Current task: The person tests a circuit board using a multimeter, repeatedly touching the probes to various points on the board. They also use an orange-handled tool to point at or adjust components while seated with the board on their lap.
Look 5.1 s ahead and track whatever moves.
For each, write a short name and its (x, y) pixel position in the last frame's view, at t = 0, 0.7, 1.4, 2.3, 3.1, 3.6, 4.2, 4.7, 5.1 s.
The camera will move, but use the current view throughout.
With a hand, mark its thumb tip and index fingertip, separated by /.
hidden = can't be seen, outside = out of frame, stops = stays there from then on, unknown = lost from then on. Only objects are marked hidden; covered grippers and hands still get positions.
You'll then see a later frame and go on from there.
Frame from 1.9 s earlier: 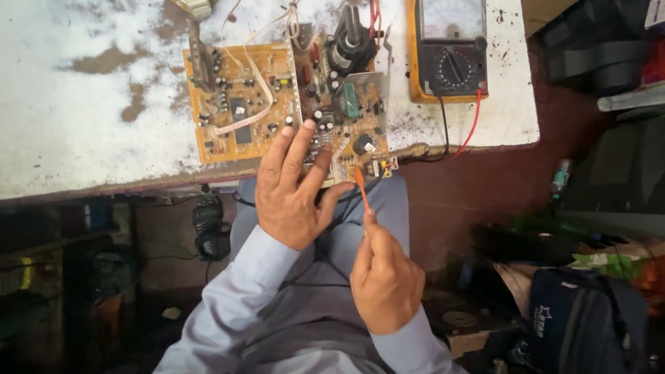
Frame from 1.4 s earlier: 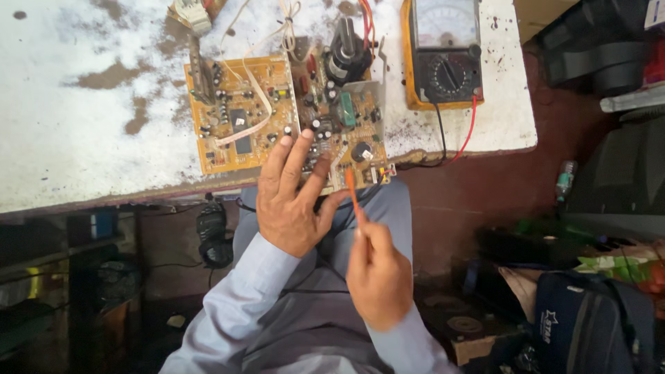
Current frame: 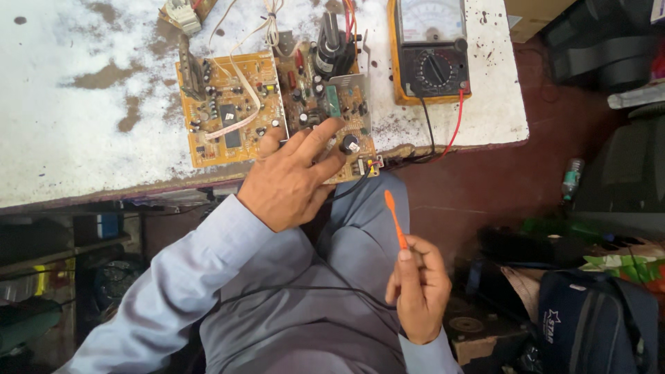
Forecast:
orange toothbrush: (400, 233) (360, 195) (341, 206) (352, 218) (346, 225) (332, 223) (389, 218) (414, 224) (372, 233)
left hand: (326, 190)/(339, 159) (328, 188)/(333, 151) (309, 191)/(297, 152) (307, 194)/(292, 156) (301, 197)/(293, 156) (301, 200)/(297, 155) (335, 193)/(320, 149) (274, 215)/(231, 168) (260, 206)/(230, 174)
right hand: (404, 254)/(399, 239) (364, 214)/(364, 203) (344, 222)/(346, 210) (359, 237)/(362, 220) (354, 241)/(358, 226) (341, 237)/(343, 222) (396, 236)/(399, 223) (414, 233)/(412, 225) (374, 245)/(381, 230)

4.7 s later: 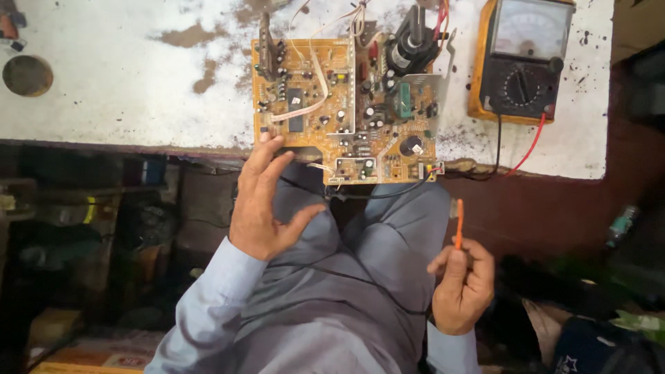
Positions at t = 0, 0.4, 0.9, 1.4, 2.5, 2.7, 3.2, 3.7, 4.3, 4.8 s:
orange toothbrush: (458, 241) (412, 241) (396, 236) (444, 226) (524, 180) (505, 181) (513, 221) (509, 224) (504, 220) (447, 167)
left hand: (319, 205)/(288, 153) (307, 194)/(286, 158) (308, 194)/(295, 167) (382, 193)/(382, 145) (381, 198)/(372, 162) (405, 176)/(402, 151) (424, 121)/(433, 106) (420, 127)/(415, 118) (424, 132)/(421, 121) (409, 167)/(426, 122)
right hand: (456, 251)/(455, 242) (412, 254)/(421, 240) (400, 248)/(405, 236) (448, 238)/(456, 229) (514, 199)/(508, 187) (501, 197)/(496, 186) (511, 232)/(506, 221) (507, 237)/(501, 226) (500, 232)/(503, 220) (454, 189)/(453, 178)

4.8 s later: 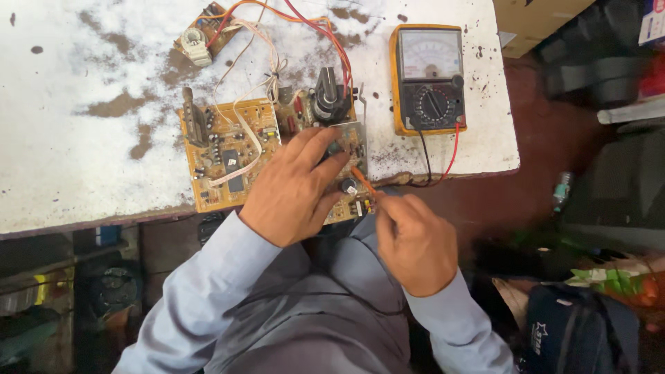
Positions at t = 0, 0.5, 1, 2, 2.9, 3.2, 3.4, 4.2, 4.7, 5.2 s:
orange toothbrush: (373, 191) (364, 188) (357, 188) (404, 222) (373, 237) (349, 238) (346, 238) (320, 253) (234, 216) (232, 211)
yellow-brown TV circuit board: (275, 156) (264, 155) (259, 153) (268, 163) (266, 160) (268, 167) (272, 167) (267, 169) stops
left hand: (338, 199)/(344, 156) (338, 213)/(337, 154) (331, 214)/(332, 150) (270, 248)/(207, 188) (224, 231)/(186, 201) (226, 241)/(196, 217) (228, 237)/(201, 217) (203, 202)/(192, 201) (195, 203)/(188, 208) (194, 203)/(186, 209)
right hand: (384, 210)/(381, 200) (377, 224)/(380, 218) (363, 210)/(367, 208) (408, 233)/(412, 224) (375, 248)/(384, 234) (355, 250)/(362, 236) (351, 250)/(359, 234) (327, 266)/(334, 245) (243, 243)/(239, 220) (243, 240)/(239, 221)

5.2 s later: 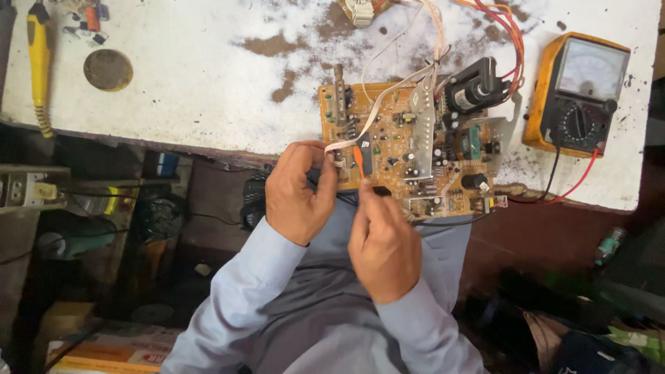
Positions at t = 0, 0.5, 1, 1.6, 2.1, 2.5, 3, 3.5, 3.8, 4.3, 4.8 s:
orange toothbrush: (362, 175) (386, 215) (386, 203) (375, 165) (400, 232) (573, 238) (619, 166) (625, 166) stops
left hand: (330, 157)/(323, 160) (329, 154)/(322, 159) (330, 155)/(323, 159) (332, 155)/(325, 160) (331, 155)/(324, 159) (325, 146)/(319, 151) (336, 185)/(331, 181) (355, 221)/(359, 221) (361, 238)/(360, 239) (399, 289)/(400, 281) (418, 295)/(429, 280)
right hand: (363, 207)/(362, 186) (386, 241)/(388, 221) (385, 240)/(390, 210) (370, 201)/(373, 173) (399, 252)/(402, 230) (558, 251)/(565, 240) (614, 187)/(638, 172) (523, 205)/(546, 191) (534, 201)/(544, 195) (478, 229)/(478, 230) (447, 284)/(456, 289)

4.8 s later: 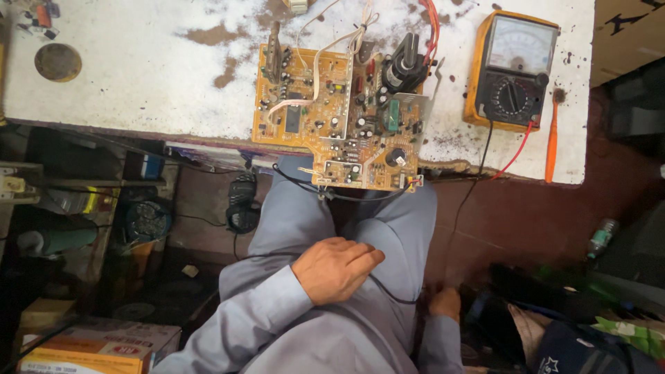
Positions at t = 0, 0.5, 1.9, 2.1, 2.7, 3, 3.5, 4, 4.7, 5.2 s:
black multimeter probe with lead: hidden (516, 299) (298, 170) (292, 163) (296, 164) (291, 164) (278, 156) (282, 153) (352, 141) (367, 99)
red multimeter probe with lead: hidden hidden hidden hidden (521, 289) (559, 249) (491, 130) (491, 136) (491, 144) (442, 155)
left hand: (368, 272)/(378, 257) (366, 272)/(378, 257) (306, 171)/(306, 161) (298, 166)/(296, 154) (300, 164)/(299, 158) (297, 163)/(294, 155) (282, 158)/(278, 145) (282, 159)/(280, 145) (361, 144)/(360, 124) (374, 118)/(373, 96)
right hand: (425, 274)/(436, 280) (548, 286)/(543, 281) (434, 220)/(438, 224) (427, 244)/(435, 255) (523, 263)/(516, 275) (569, 263)/(568, 249) (495, 161)/(493, 146) (492, 187)/(494, 153) (486, 188)/(482, 135) (451, 165)/(451, 150)

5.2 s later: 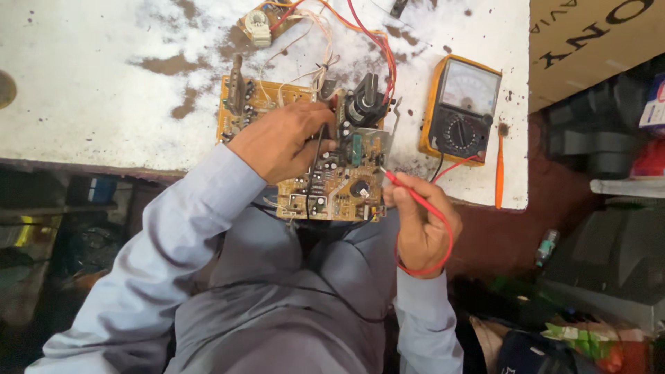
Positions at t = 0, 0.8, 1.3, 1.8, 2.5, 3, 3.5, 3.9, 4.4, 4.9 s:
black multimeter probe with lead: (323, 129) (314, 128) (318, 129) (316, 133) (312, 130) (316, 128) (311, 124) (308, 122) (306, 126) (304, 131)
red multimeter probe with lead: (396, 181) (362, 136) (350, 133) (351, 130) (344, 129) (383, 162) (419, 143) (439, 132) (458, 123) (519, 135)
black multimeter selector dial: (460, 133) (460, 133) (460, 133) (460, 133) (460, 133) (460, 133) (449, 113) (443, 104) (434, 122) (450, 131)
left hand: (331, 147)/(329, 126) (327, 147)/(321, 135) (328, 147)/(321, 133) (326, 151)/(318, 139) (326, 146)/(321, 133) (326, 145)/(322, 132) (339, 126)/(342, 117) (315, 128)/(313, 117) (306, 138)/(309, 118) (314, 145)/(308, 140)
right hand: (404, 191)/(404, 176) (341, 140)/(347, 141) (336, 139)/(343, 137) (333, 141)/(342, 140) (332, 140)/(339, 136) (391, 166)/(392, 150) (468, 117)/(477, 131) (434, 92)/(440, 88) (431, 119)/(446, 127) (510, 141)/(505, 136)

